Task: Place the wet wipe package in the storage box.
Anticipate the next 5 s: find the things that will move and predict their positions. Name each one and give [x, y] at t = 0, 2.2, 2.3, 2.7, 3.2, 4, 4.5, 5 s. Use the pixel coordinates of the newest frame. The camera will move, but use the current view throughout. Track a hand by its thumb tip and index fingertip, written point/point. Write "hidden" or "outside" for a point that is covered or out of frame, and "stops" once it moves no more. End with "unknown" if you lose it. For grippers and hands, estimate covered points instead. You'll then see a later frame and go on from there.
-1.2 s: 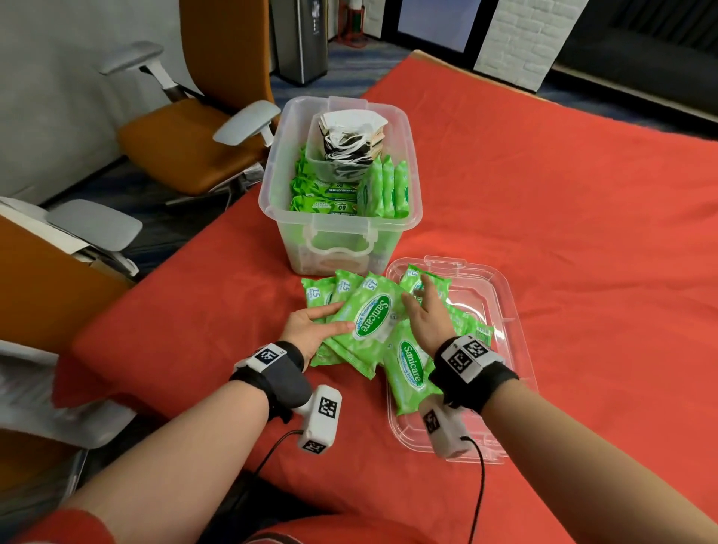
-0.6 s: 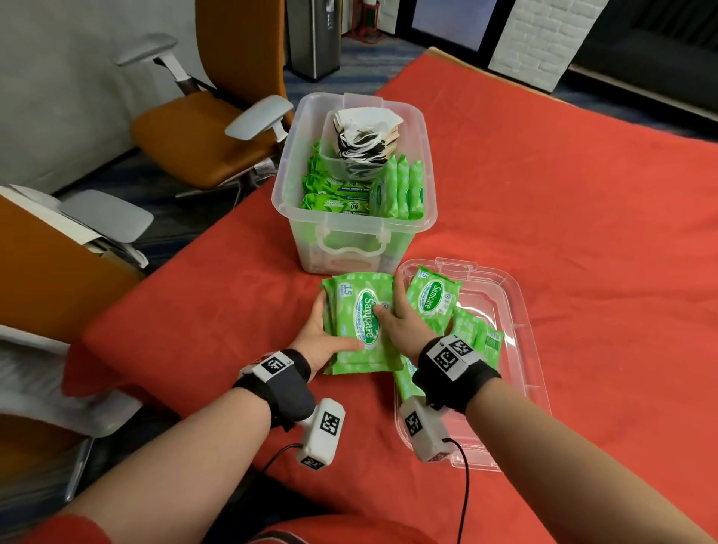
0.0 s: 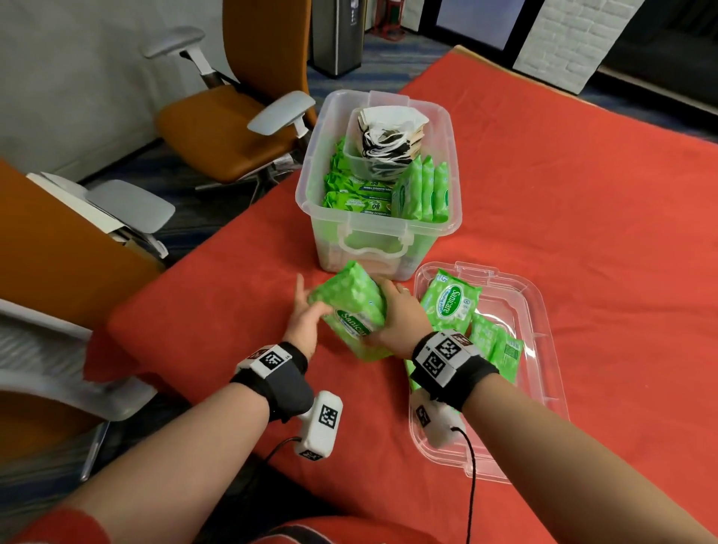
stack of green wet wipe packs: [356, 308] hidden hidden hidden [386, 179] [391, 186] stops
stack of green wet wipe packs: [413, 376] [413, 376] [413, 376] [413, 376] [413, 376] [413, 376] [413, 376] [437, 374]

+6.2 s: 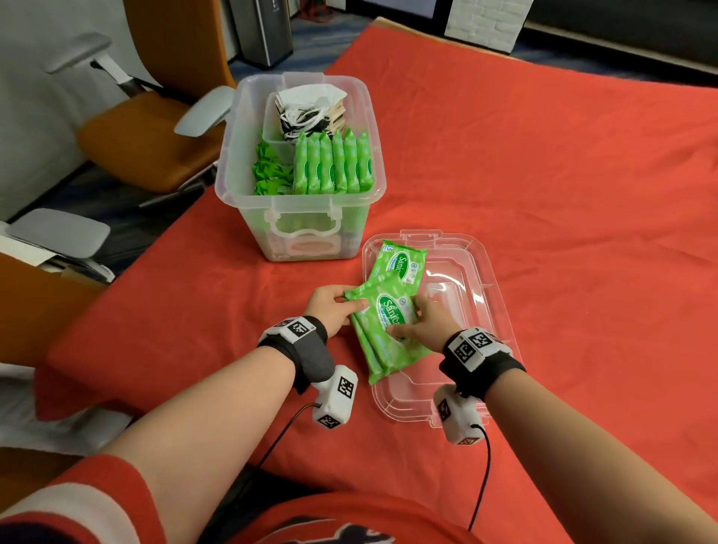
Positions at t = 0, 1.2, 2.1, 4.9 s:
stack of green wet wipe packs: [388, 323] [314, 300] [306, 292] [270, 165]
green wet wipe pack: [398, 267] [379, 271] [317, 288] [302, 171]
left hand: [366, 303]/[363, 289] [305, 288]/[279, 270] [279, 264]/[247, 255] unknown
right hand: [385, 330]/[403, 303] [371, 283]/[372, 271] [314, 308]/[322, 277] unknown

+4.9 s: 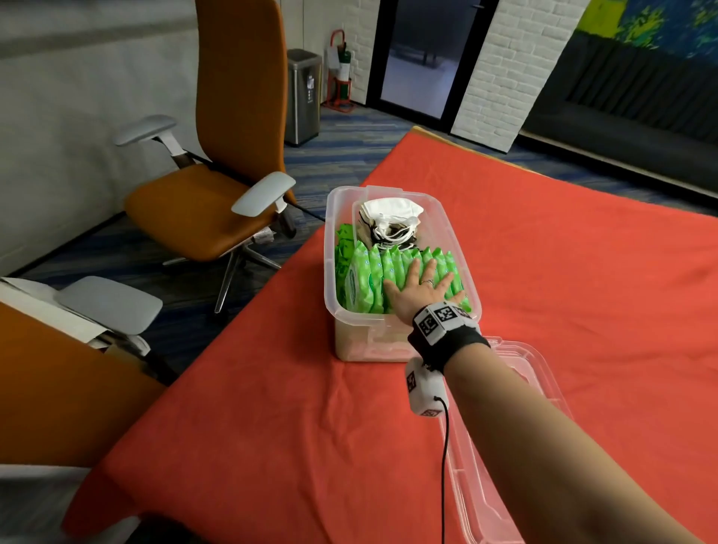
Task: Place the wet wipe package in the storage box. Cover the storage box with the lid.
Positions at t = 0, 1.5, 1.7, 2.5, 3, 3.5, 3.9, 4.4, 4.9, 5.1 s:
clear plastic lid: [499, 437] hidden hidden [398, 258] stops

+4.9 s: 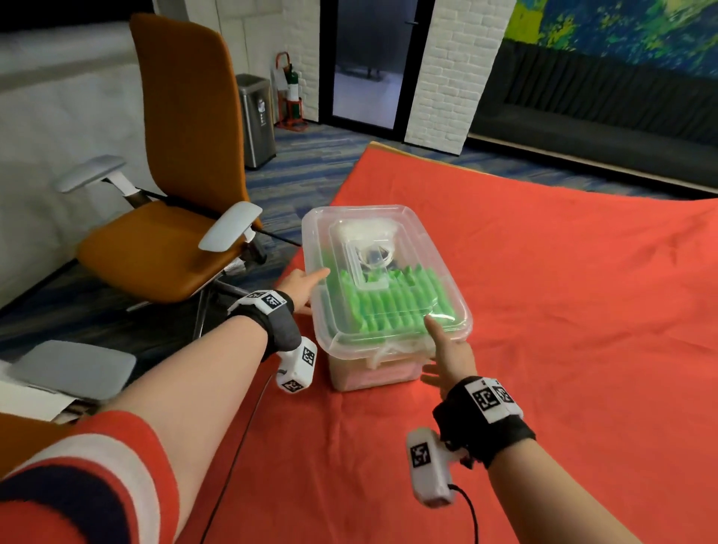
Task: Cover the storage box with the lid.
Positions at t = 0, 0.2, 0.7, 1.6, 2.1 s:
clear plastic lid: [384, 276] [384, 276] [372, 294] [367, 318] [368, 319]
clear plastic storage box: [383, 301] [384, 301] [372, 323] [366, 344] [367, 344]
left hand: [328, 268]/[327, 281] [331, 272]/[326, 280] [354, 329]/[350, 331] [282, 294]/[289, 305] [281, 294]/[263, 278]
right hand: [422, 314]/[426, 344] [417, 320]/[431, 338] [459, 300]/[467, 305] [458, 315]/[473, 324] [459, 314]/[473, 320]

